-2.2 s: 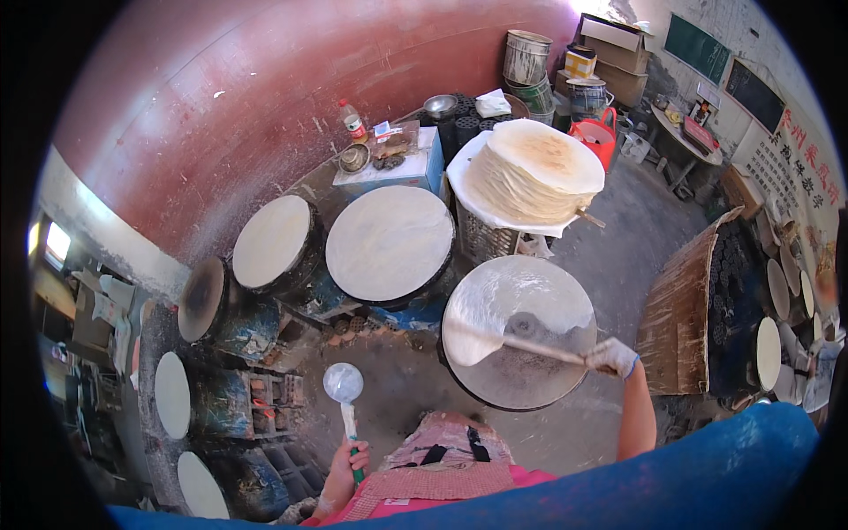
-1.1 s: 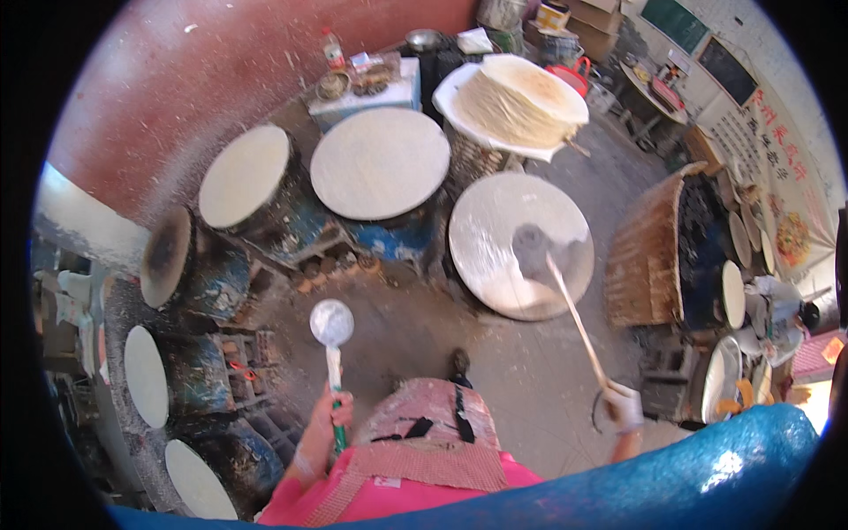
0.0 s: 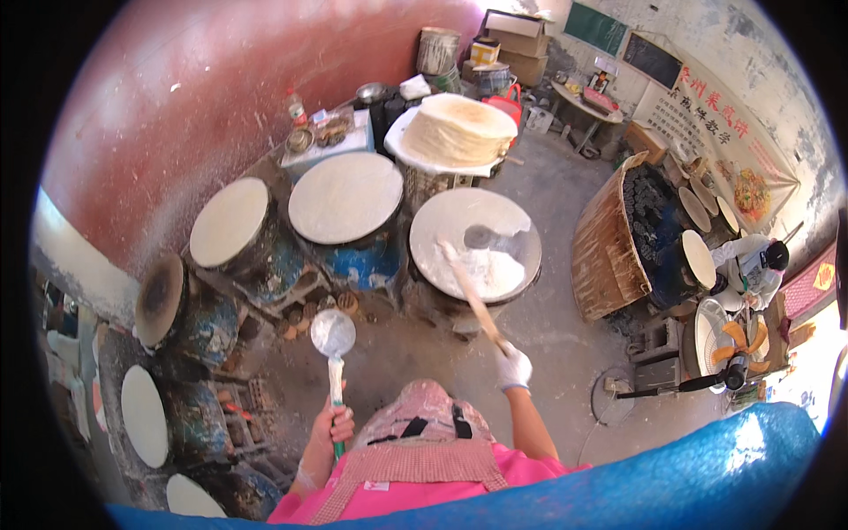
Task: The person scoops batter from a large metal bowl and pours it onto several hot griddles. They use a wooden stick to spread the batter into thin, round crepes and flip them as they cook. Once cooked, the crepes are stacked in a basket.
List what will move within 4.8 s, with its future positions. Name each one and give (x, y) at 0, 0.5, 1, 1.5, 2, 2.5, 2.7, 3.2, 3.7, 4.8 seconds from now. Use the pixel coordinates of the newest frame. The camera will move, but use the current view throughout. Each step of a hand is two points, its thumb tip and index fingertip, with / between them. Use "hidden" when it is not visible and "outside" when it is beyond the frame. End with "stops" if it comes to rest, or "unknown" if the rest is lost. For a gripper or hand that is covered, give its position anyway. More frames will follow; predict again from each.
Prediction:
metal ladle with green handle: (335, 371) (355, 362) (369, 356) (338, 359) (344, 351) (417, 264) (448, 268) (377, 314) (320, 489) hidden
long flat wooden stick: (474, 299) (524, 279) (523, 230) (496, 263) (495, 254) (530, 279) (484, 297) (422, 281) (280, 382) outside
left hand: (338, 407)/(340, 382) (362, 394)/(361, 371) (372, 396)/(367, 370) (343, 387)/(341, 368) (344, 374)/(348, 357) (429, 286)/(422, 279) (458, 285)/(451, 284) (380, 335)/(392, 324) (345, 491)/(334, 483) unknown
right hand: (504, 344)/(508, 341) (529, 327)/(529, 330) (535, 274)/(537, 273) (499, 311)/(497, 310) (524, 297)/(526, 295) (537, 333)/(541, 330) (504, 347)/(507, 341) (475, 338)/(479, 326) (341, 360)/(339, 356) outside

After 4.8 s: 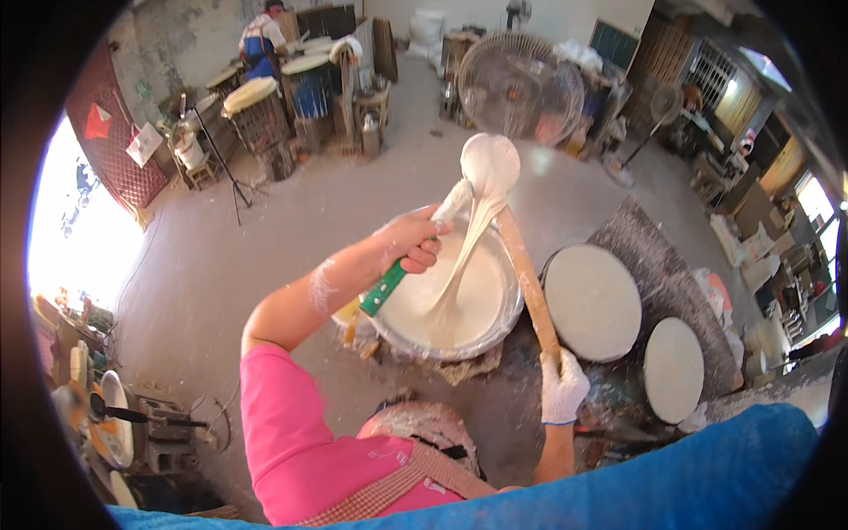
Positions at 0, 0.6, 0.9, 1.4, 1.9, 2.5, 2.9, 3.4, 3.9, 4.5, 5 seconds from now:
metal ladle with green handle: (450, 205) (438, 262) (502, 278) (626, 426) (692, 477) (717, 450) (653, 437) (650, 432) (636, 431) (627, 433) (620, 431)
long flat wooden stick: (527, 281) (504, 322) (528, 348) (592, 472) (668, 525) (663, 515) (671, 503) (675, 484) (683, 490) (667, 485) (674, 485)
left hand: (446, 227)/(453, 215) (437, 270)/(442, 268) (486, 295)/(492, 289) (619, 430)/(617, 424) (678, 486)/(684, 482) (695, 459)/(712, 446) (638, 442)/(650, 433) (633, 437)/(645, 428) (621, 447)/(625, 431) (611, 450)/(615, 437) (607, 452)/(607, 437)
right hand: (547, 356)/(555, 353) (532, 381)/(533, 382) (527, 417)/(525, 421) (562, 518)/(557, 520) outside (639, 525)/(636, 525) (649, 513)/(648, 515) (653, 509)/(652, 509) (659, 515)/(657, 513) (657, 516)/(656, 512) (664, 510)/(664, 506)

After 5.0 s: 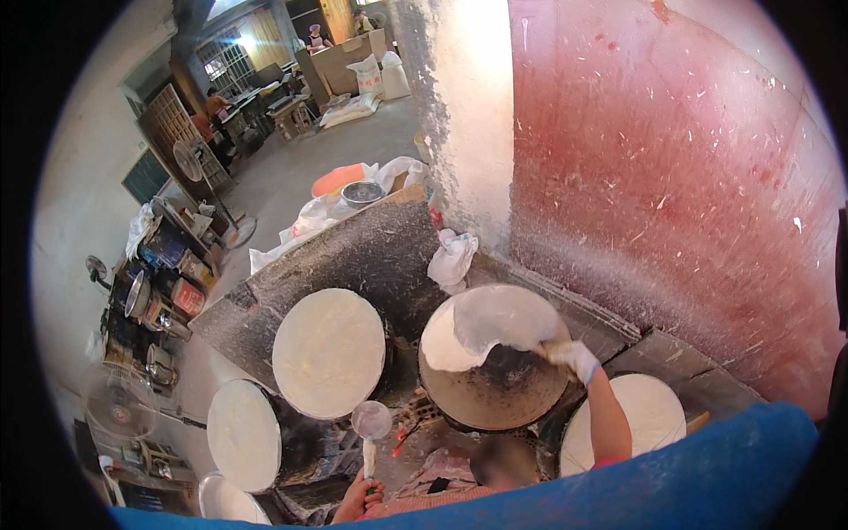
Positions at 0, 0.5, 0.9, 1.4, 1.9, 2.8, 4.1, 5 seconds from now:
metal ladle with green handle: (368, 450) (364, 459) (364, 469) (353, 465) (328, 465) (353, 473) (347, 462) (399, 398)
long flat wooden stick: (514, 339) (494, 316) (519, 378) (548, 423) (474, 417) (537, 394) (537, 386) (533, 396)
left hand: (377, 484)/(373, 463) (373, 490)/(371, 470) (374, 500)/(370, 477) (353, 499)/(356, 476) (324, 497)/(332, 471) (349, 504)/(359, 482) (347, 490)/(353, 471) (401, 416)/(405, 404)
right hand: (549, 360)/(546, 353) (538, 350)/(536, 349) (569, 375)/(562, 367) (593, 439)/(590, 436) (483, 468)/(489, 464) (532, 447)/(536, 445) (526, 426)/(525, 426) (551, 436)/(557, 433)

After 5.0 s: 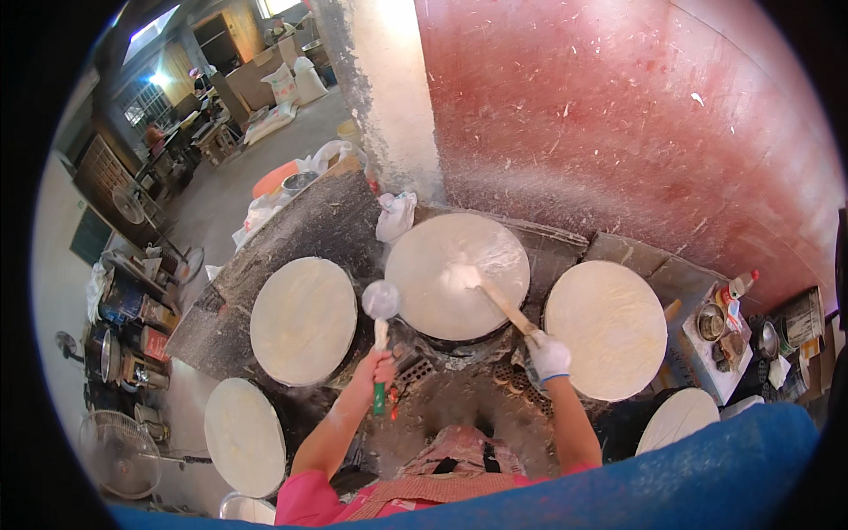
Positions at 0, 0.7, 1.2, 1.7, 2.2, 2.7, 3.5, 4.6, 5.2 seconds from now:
metal ladle with green handle: (380, 335) (405, 360) (374, 424) outside outside outside outside (432, 472) (514, 496)
long flat wooden stick: (504, 305) (496, 330) (516, 316) (356, 384) (326, 385) (270, 334) (257, 488) (594, 446) outside
left hand: (387, 352)/(388, 340) (398, 379)/(409, 372) (381, 438)/(382, 433) outside outside outside outside (414, 489)/(430, 484) (494, 510)/(508, 501)
right hand: (533, 337)/(538, 335) (515, 381)/(523, 366) (534, 371)/(545, 357) (419, 407)/(419, 395) (362, 430)/(363, 429) (313, 377)/(308, 376) (291, 499)/(289, 496) (562, 502)/(576, 496) outside

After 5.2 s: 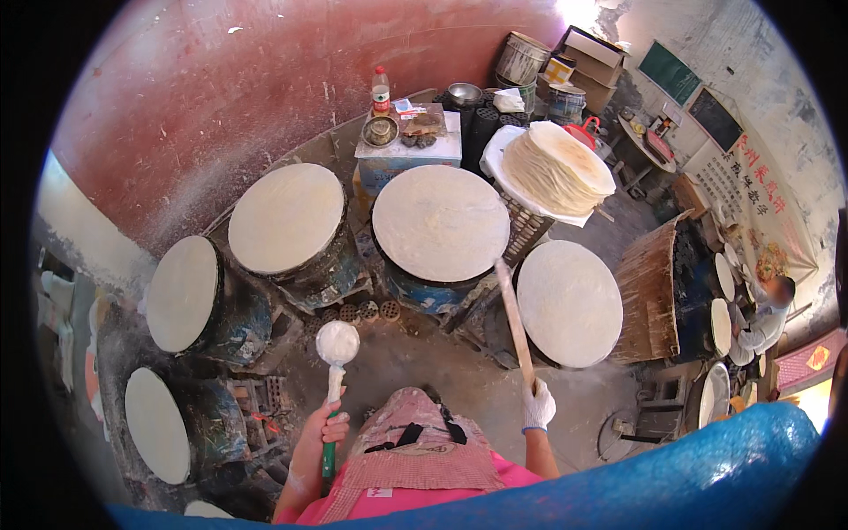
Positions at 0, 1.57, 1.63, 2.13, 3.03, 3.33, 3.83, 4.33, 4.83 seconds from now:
metal ladle with green handle: (335, 380) (335, 462) (335, 461) (324, 446) (362, 373) (382, 378) (355, 393) (343, 431) (324, 409)
long flat wooden stick: (517, 329) (429, 341) (427, 340) (457, 331) (528, 307) (515, 335) (452, 313) (445, 295) (430, 273)
left hand: (336, 404)/(341, 388) (350, 478)/(346, 466) (350, 475)/(345, 463) (338, 465)/(336, 452) (365, 394)/(369, 378) (382, 397)/(388, 382) (364, 415)/(363, 399) (355, 446)/(351, 431) (334, 428)/(330, 412)
right hand: (529, 385)/(535, 382) (441, 317)/(439, 313) (438, 316)/(438, 311) (425, 334)/(427, 330) (551, 359)/(557, 360) (552, 376)/(557, 367) (511, 307)/(508, 296) (482, 257)/(480, 253) (478, 233)/(475, 228)

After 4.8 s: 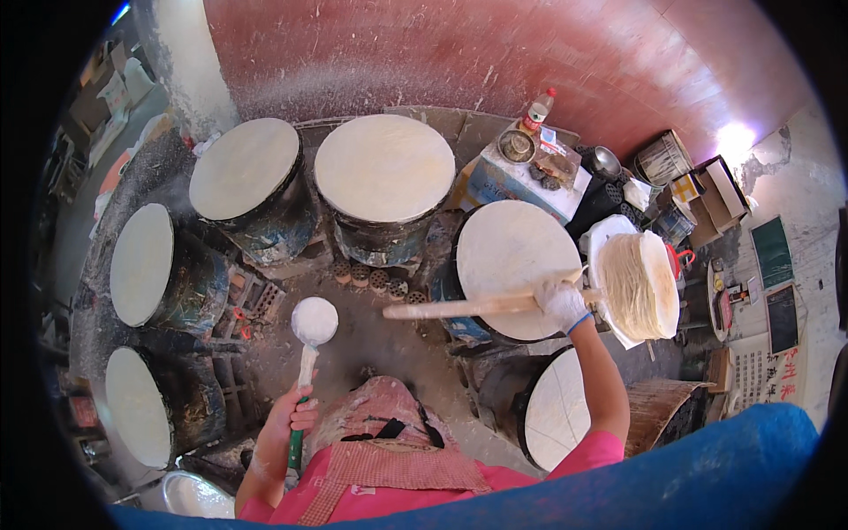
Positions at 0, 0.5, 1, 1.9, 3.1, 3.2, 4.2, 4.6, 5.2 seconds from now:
metal ladle with green handle: (307, 367) (315, 364) (344, 390) (240, 427) (290, 354) (301, 351) (351, 358) (308, 367) (234, 417)
long flat wooden stick: (480, 306) (484, 343) (495, 349) (316, 344) (571, 371) (568, 367) (579, 321) (415, 265) (277, 331)
left hand: (306, 390)/(311, 373) (311, 386)/(319, 372) (346, 413)/(354, 396) (254, 446)/(253, 429) (285, 376)/(294, 364) (296, 373)/(306, 360) (350, 377)/(357, 364) (314, 384)/(319, 370) (249, 429)/(246, 421)
right hand: (544, 300)/(544, 294) (484, 409)/(501, 396) (501, 414)/(513, 401) (366, 364)/(374, 358) (551, 414)/(548, 419) (552, 413)/(551, 418) (570, 376)/(568, 379) (452, 321)/(454, 320) (300, 317)/(304, 310)

